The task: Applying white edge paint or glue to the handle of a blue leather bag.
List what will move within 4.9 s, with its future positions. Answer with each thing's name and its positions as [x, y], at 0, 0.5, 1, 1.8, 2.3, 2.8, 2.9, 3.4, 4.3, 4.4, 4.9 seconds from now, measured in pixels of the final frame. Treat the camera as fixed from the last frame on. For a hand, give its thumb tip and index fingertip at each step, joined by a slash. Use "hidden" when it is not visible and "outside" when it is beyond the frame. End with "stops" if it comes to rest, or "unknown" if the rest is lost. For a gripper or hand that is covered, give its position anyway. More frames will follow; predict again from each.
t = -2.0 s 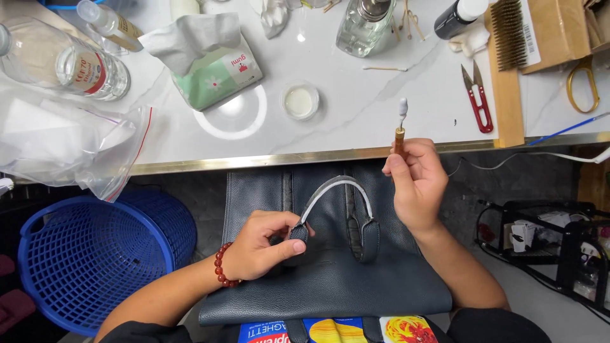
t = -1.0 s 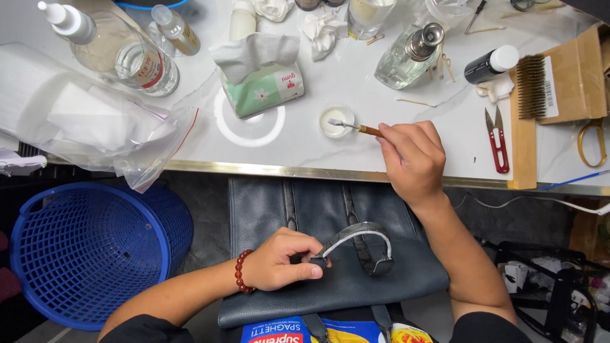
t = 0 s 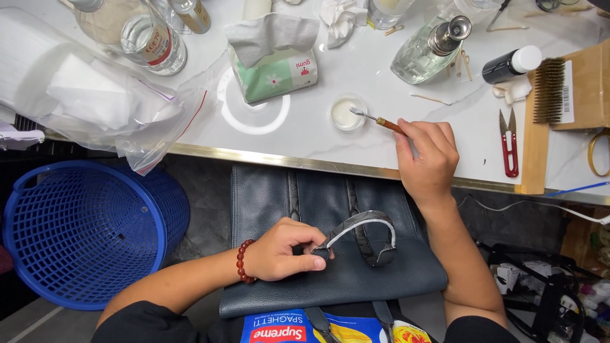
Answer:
blue leather bag: [334, 259] [333, 256] [332, 255] [330, 246] [333, 210] [330, 205] [333, 203] [347, 217] [361, 256] [357, 257] [364, 298]
wooden-handled edge paint applicator: [391, 126] [395, 125] [399, 122] [404, 121] [434, 176] [404, 257] [398, 261] [447, 279] [510, 112] [461, 146] [423, 164]
left hand: [323, 265]/[328, 256] [321, 265]/[326, 256] [320, 265]/[326, 256] [299, 252]/[324, 263] [320, 242]/[332, 248] [314, 239]/[331, 239] [322, 229]/[330, 233] [320, 247]/[319, 243] [360, 226]/[355, 239] [358, 226]/[358, 239] [364, 227]/[364, 243]
right hand: [397, 134]/[400, 120] [400, 134]/[404, 120] [403, 132]/[408, 117] [412, 131]/[414, 117] [437, 183]/[437, 169] [379, 266]/[406, 263] [375, 263]/[399, 264] [401, 277]/[431, 284] [478, 116]/[457, 134] [439, 143]/[424, 160] [412, 170]/[405, 174]

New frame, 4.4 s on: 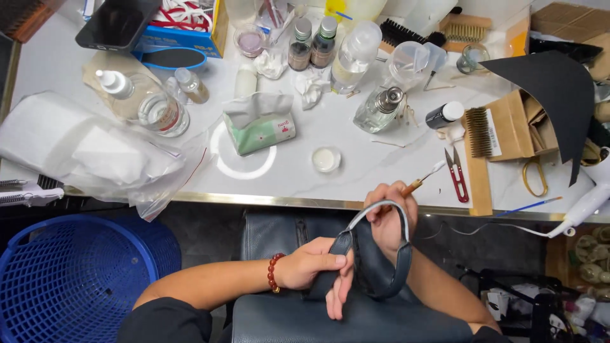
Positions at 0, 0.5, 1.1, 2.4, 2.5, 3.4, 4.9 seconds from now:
blue leather bag: [343, 284] [349, 329] [349, 326] [346, 310] [343, 311] [338, 307] [338, 307]
wooden-handled edge paint applicator: [413, 188] [390, 206] [435, 203] [421, 192] [419, 191] [405, 202] [390, 223]
small clear plastic cup of white paint: [326, 159] [326, 159] [326, 159] [326, 159] [326, 159] [330, 176] [335, 191]
left hand: [341, 256]/[343, 269] [346, 256]/[348, 272] [340, 265]/[346, 270] [337, 194]/[328, 159] [338, 192]/[325, 153] [335, 192]/[317, 156] [339, 206]/[324, 173]
right hand: [397, 186]/[389, 201] [382, 212]/[378, 215] [422, 222]/[416, 210] [408, 203]/[404, 195] [407, 203]/[402, 194] [404, 207]/[416, 201] [394, 224]/[400, 215]

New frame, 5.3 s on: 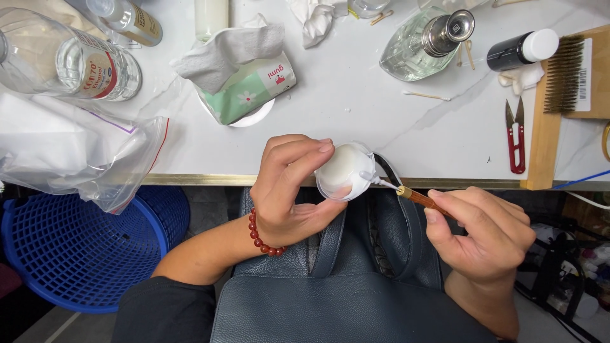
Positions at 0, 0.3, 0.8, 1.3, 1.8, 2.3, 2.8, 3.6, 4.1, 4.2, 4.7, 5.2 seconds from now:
wooden-handled edge paint applicator: [421, 199] [427, 198] [442, 207] [432, 215] [434, 216] [445, 203] [440, 216] [430, 227] [438, 206] [439, 204] [445, 202] [451, 196]
small clear plastic cup of white paint: [345, 171] [345, 167] [349, 171] [352, 173] [358, 180] [354, 178] [351, 176] [350, 179] [350, 184] stops
left hand: [349, 181]/[329, 146] [347, 174]/[333, 145] [352, 177]/[348, 151] [351, 181]/[350, 154] [359, 186]/[359, 164] [358, 187]/[349, 160] [356, 181]/[352, 160] [360, 184]/[346, 166] [359, 186]/[347, 170] [359, 187]/[347, 169] [358, 189]/[347, 170] [353, 193]/[350, 168]
right hand: [427, 201]/[439, 190] [439, 203]/[451, 191] [451, 213]/[477, 209] [450, 219]/[477, 207] [463, 223]/[483, 215] [481, 211]/[516, 197] [475, 217]/[486, 214] [463, 241]/[476, 232] [472, 215]/[482, 214] [475, 213]/[486, 210] [481, 216]/[493, 213] [496, 204]/[504, 198]

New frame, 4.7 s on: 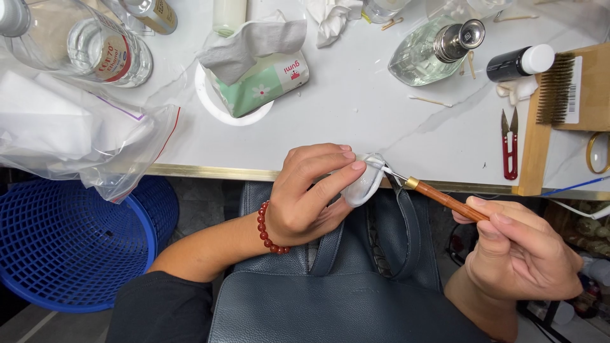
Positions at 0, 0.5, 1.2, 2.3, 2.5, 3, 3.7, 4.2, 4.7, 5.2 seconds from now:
wooden-handled edge paint applicator: [450, 202] [455, 197] [434, 224] [443, 205] [445, 204] [433, 218] [424, 245] [439, 219] [420, 236] [431, 212]
left hand: [367, 186]/[362, 165] [362, 190]/[364, 165] [347, 181]/[358, 163] [346, 180]/[361, 171] [344, 185]/[360, 172] [344, 176]/[356, 166] [364, 183]/[360, 176] [372, 192]/[366, 180] [360, 180]/[357, 167] [366, 191]/[366, 163]
right hand: [485, 216]/[495, 214] [499, 205]/[505, 200] [463, 230]/[472, 223] [477, 216]/[488, 213] [482, 219]/[492, 213] [461, 225]/[473, 220] [450, 261]/[469, 253] [471, 242]/[487, 232] [445, 244]/[461, 242] [454, 226]/[470, 224]

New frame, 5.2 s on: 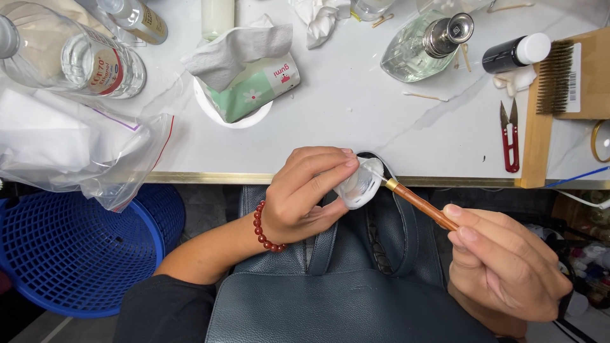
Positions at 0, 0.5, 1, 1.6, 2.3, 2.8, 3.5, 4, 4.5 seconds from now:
wooden-handled edge paint applicator: [425, 208] [416, 224] [429, 213] [423, 240] [447, 219] [448, 235] [454, 226] [448, 255] [463, 233]
small clear plastic cup of white paint: [359, 183] [354, 176] [363, 185] [357, 178] [362, 189] [358, 183] [363, 185] [371, 185] [375, 196]
left hand: [359, 189]/[355, 160] [353, 181]/[350, 154] [365, 194]/[360, 161] [362, 189]/[352, 155] [348, 202]/[357, 159] [348, 197]/[356, 153] [352, 206]/[357, 159] [362, 203]/[365, 165] [360, 208]/[371, 179]
right hand: [449, 221]/[464, 218] [432, 236]/[450, 234] [454, 222]/[470, 223] [436, 257]/[464, 240] [471, 238]/[484, 223] [474, 254]/[481, 237] [476, 246]/[488, 227] [462, 271]/[478, 256] [492, 247]/[503, 235]

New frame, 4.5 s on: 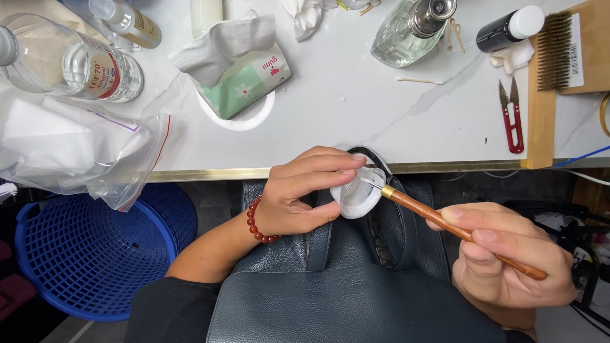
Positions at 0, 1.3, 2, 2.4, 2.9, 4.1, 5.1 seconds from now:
wooden-handled edge paint applicator: [446, 223] [444, 220] [441, 218] [428, 239] [447, 226] [454, 195] [427, 222]
small clear plastic cup of white paint: [358, 191] [353, 183] [353, 182] [350, 175] [351, 180] [351, 182] [346, 177]
left hand: [346, 204]/[352, 174] [345, 200]/[347, 161] [344, 197]/[346, 163] [342, 189]/[341, 151] [343, 195]/[342, 152] [342, 209]/[338, 151] [329, 203]/[339, 149]
right hand: [474, 235]/[486, 223] [471, 236]/[484, 222] [464, 231]/[474, 216] [443, 259]/[456, 241] [486, 247]/[497, 230] [509, 200]/[503, 196] [458, 255]/[475, 234]

